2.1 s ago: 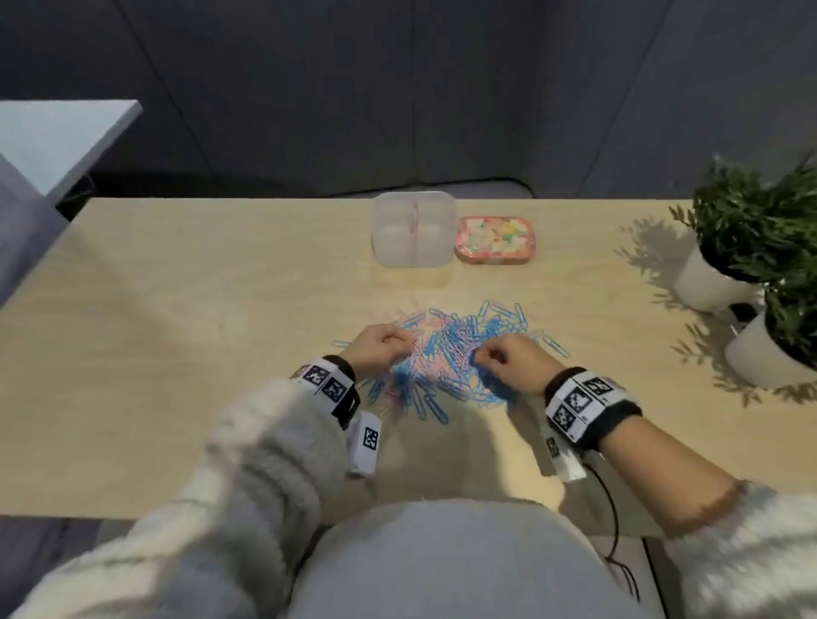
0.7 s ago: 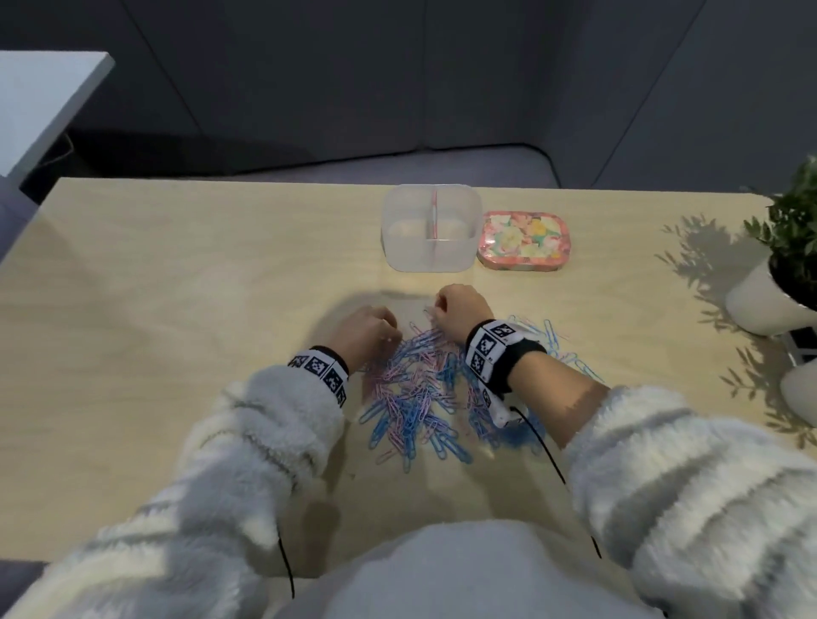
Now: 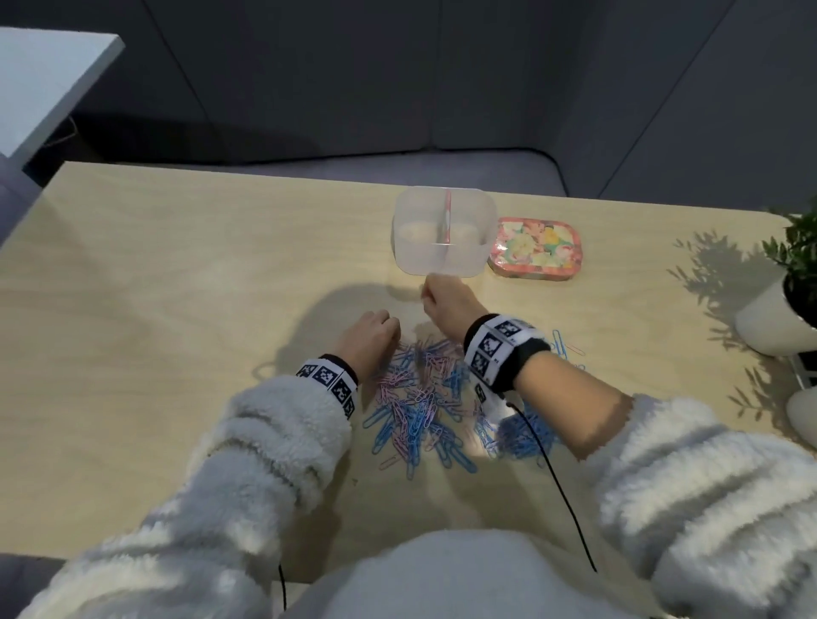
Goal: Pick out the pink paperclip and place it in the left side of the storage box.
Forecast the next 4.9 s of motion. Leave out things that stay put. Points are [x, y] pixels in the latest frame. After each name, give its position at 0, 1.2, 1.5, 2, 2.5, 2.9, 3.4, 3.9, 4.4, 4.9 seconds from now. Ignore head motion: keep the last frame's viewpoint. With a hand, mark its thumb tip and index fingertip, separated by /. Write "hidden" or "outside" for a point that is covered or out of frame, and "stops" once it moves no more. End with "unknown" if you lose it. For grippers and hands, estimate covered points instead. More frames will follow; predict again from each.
blue paperclip: hidden hidden hidden [386, 336] [382, 340] [362, 324] stops
pink paperclip: hidden hidden hidden hidden hidden hidden hidden [430, 276] [452, 242] hidden
pink paperclip: hidden hidden hidden hidden hidden hidden hidden [397, 345] [414, 220] hidden
left hand: [386, 343]/[392, 335] [411, 348]/[400, 344] [405, 343]/[400, 342] [376, 345]/[373, 337] [369, 337]/[371, 331] [349, 322]/[346, 316] [392, 342]/[389, 338] [396, 344]/[394, 345] [414, 228]/[422, 224] [434, 264]/[441, 262]
right hand: [428, 295]/[428, 302] [452, 359]/[443, 360] [441, 350]/[441, 350] [446, 329]/[441, 329] [468, 325]/[463, 324] [399, 346]/[410, 338] [432, 343]/[419, 334] [439, 281]/[439, 282] [472, 245]/[459, 251] [513, 321]/[500, 320]

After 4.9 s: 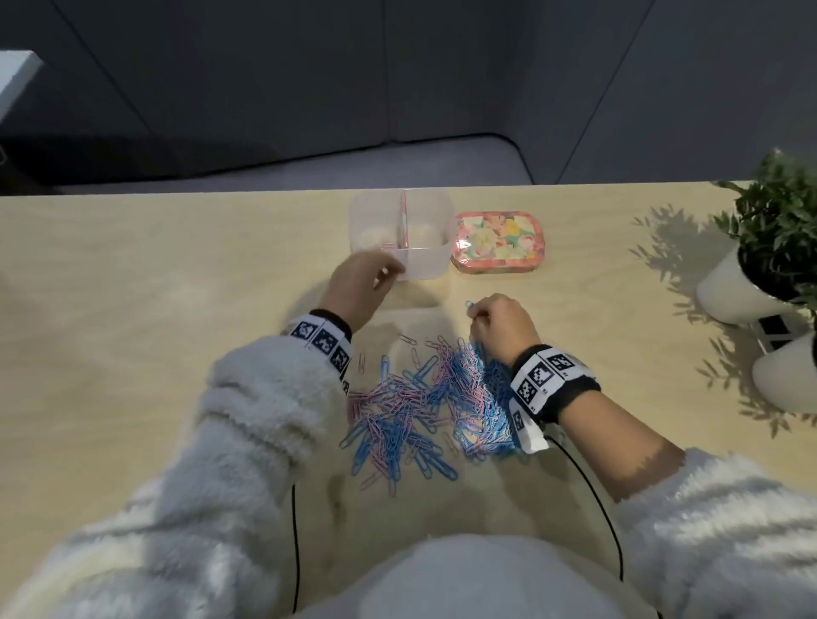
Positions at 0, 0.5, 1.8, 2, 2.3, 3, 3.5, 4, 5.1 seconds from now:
left hand: [394, 271]/[401, 268] [409, 344]/[404, 341] [398, 340]/[402, 349] [425, 365]/[412, 360] [399, 336]/[394, 339] [389, 377]/[382, 377] [343, 344]/[349, 351] [364, 355]/[361, 363] [338, 362]/[339, 360]
right hand: [482, 319]/[470, 319] [443, 345]/[441, 347] [467, 327]/[456, 322] [455, 343]/[456, 348] [432, 372]/[424, 368] [458, 337]/[455, 341] [444, 350]/[455, 353] [401, 240]/[405, 247] [380, 367]/[366, 371]

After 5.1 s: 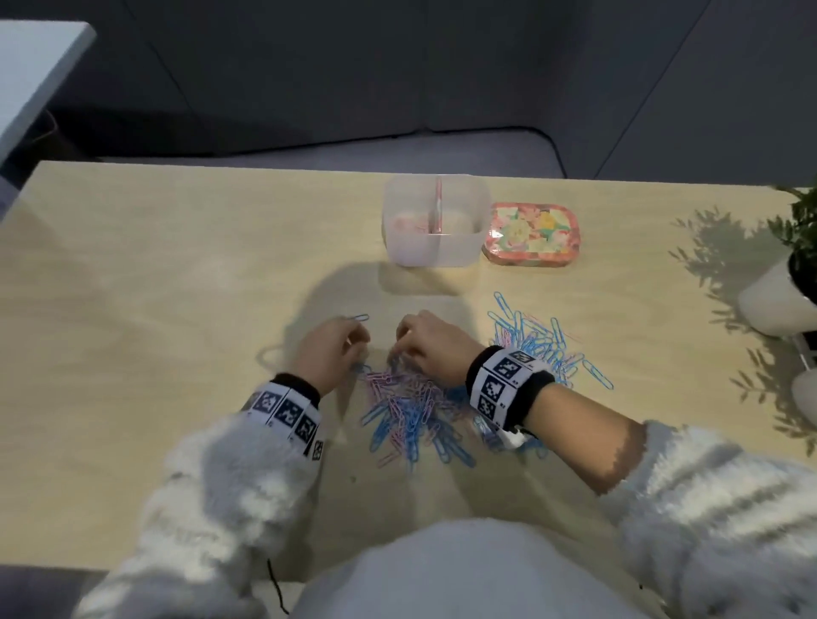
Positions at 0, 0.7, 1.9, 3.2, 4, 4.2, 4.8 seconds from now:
left hand: [363, 342]/[365, 340] [373, 383]/[372, 365] [361, 362]/[368, 358] [384, 333]/[379, 345] [423, 330]/[432, 336] [453, 329]/[440, 337] [412, 315]/[407, 317]
right hand: [405, 350]/[390, 353] [384, 374]/[373, 369] [428, 209]/[421, 203] [427, 370]/[438, 372] [505, 340]/[483, 334] [487, 336]/[485, 352] [476, 365]/[488, 370]

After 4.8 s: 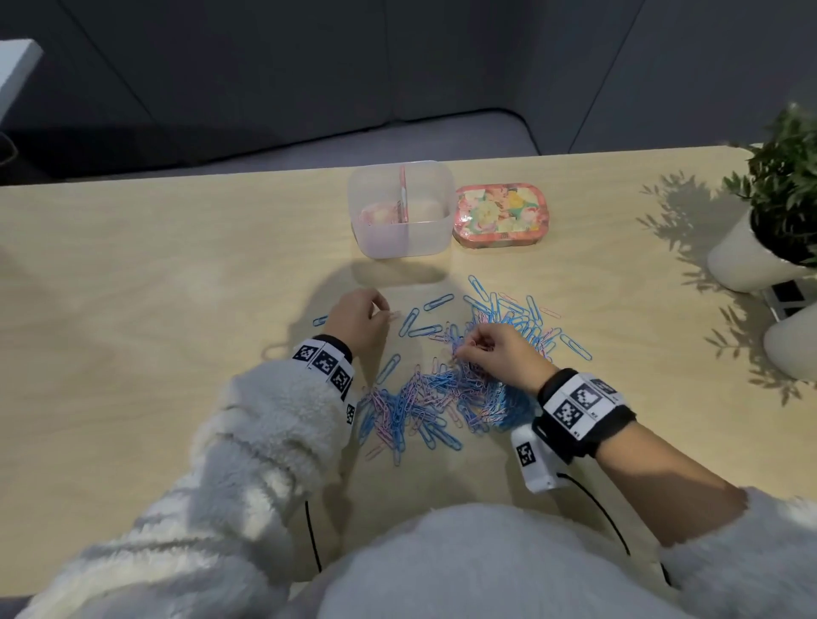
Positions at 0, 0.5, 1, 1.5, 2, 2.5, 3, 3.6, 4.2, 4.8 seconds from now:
left hand: [388, 307]/[384, 309] [438, 337]/[437, 333] [406, 331]/[403, 333] [417, 337]/[412, 334] [372, 246]/[370, 249] [364, 188]/[371, 185] [355, 365]/[355, 364] [334, 400]/[329, 400] [371, 371]/[358, 374] [332, 351]/[328, 358]
right hand: [455, 350]/[467, 354] [479, 338]/[482, 347] [452, 342]/[456, 348] [452, 305]/[453, 311] [433, 328]/[439, 322] [417, 262]/[421, 263] [386, 203]/[365, 186] [379, 398]/[377, 388] [433, 312]/[421, 304] [386, 310]/[391, 309]

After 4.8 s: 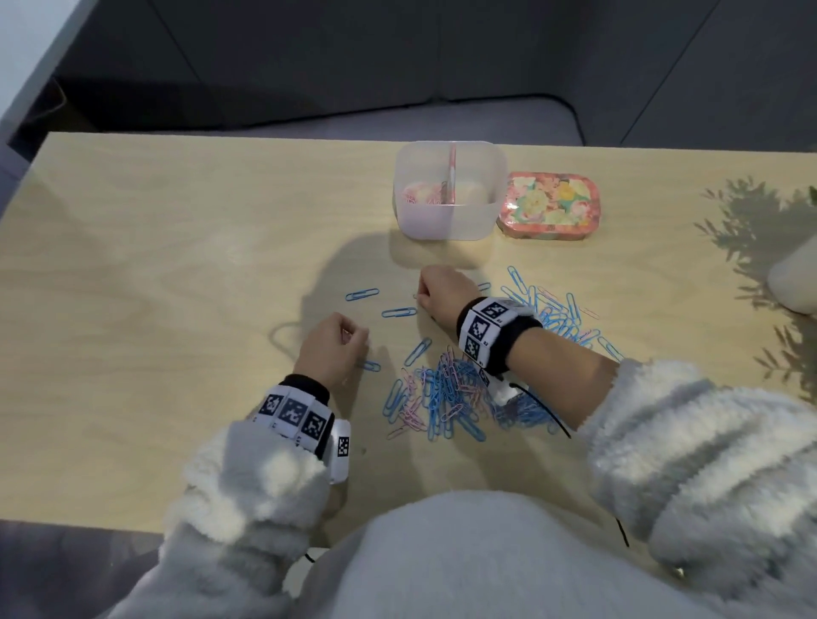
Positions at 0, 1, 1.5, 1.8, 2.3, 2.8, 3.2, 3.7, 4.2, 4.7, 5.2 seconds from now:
small bunch of pink paperclips: hidden hidden [450, 338] [460, 353] [465, 323] [469, 292] [472, 268] [453, 190] hidden hidden hidden
left hand: [364, 328]/[358, 333] [397, 387]/[385, 385] [404, 390]/[405, 389] [418, 425]/[412, 404] [409, 380]/[409, 383] [416, 187]/[420, 193] [419, 175]/[424, 174] [410, 273]/[419, 257] [393, 283]/[394, 280] [408, 382]/[404, 380] [405, 423]/[399, 402]
right hand: [420, 292]/[425, 292] [412, 372]/[415, 374] [446, 343]/[445, 353] [454, 347]/[448, 345] [430, 331]/[448, 341] [440, 319]/[451, 328] [459, 284]/[458, 283] [452, 181]/[448, 182] [442, 177]/[423, 173] [462, 408]/[457, 406] [482, 334]/[480, 337]

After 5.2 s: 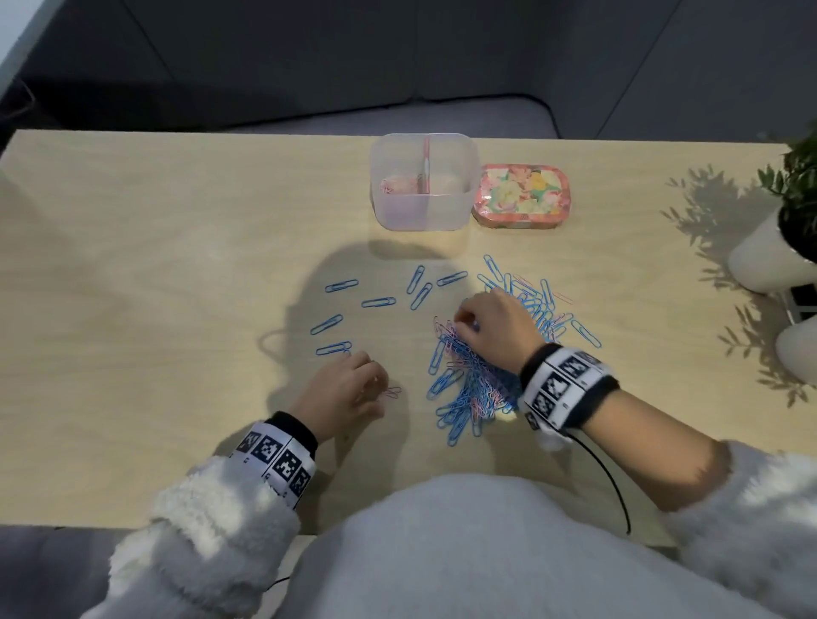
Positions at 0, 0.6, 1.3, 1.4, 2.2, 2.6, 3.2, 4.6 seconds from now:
small bunch of pink paperclips: [391, 392] [409, 369] [406, 341] [404, 336] hidden hidden hidden hidden
left hand: [386, 410]/[381, 390] [409, 366]/[404, 363] [407, 329]/[414, 338] [415, 317]/[412, 331] [410, 332]/[407, 329] [439, 367]/[431, 363] [454, 353]/[448, 349] [438, 323]/[433, 322]
right hand: [459, 320]/[458, 324] [435, 317]/[435, 318] [458, 328]/[462, 330] [449, 329]/[455, 323] [489, 332]/[479, 333] [457, 363]/[459, 364] [506, 334]/[489, 318] [468, 306]/[464, 309]

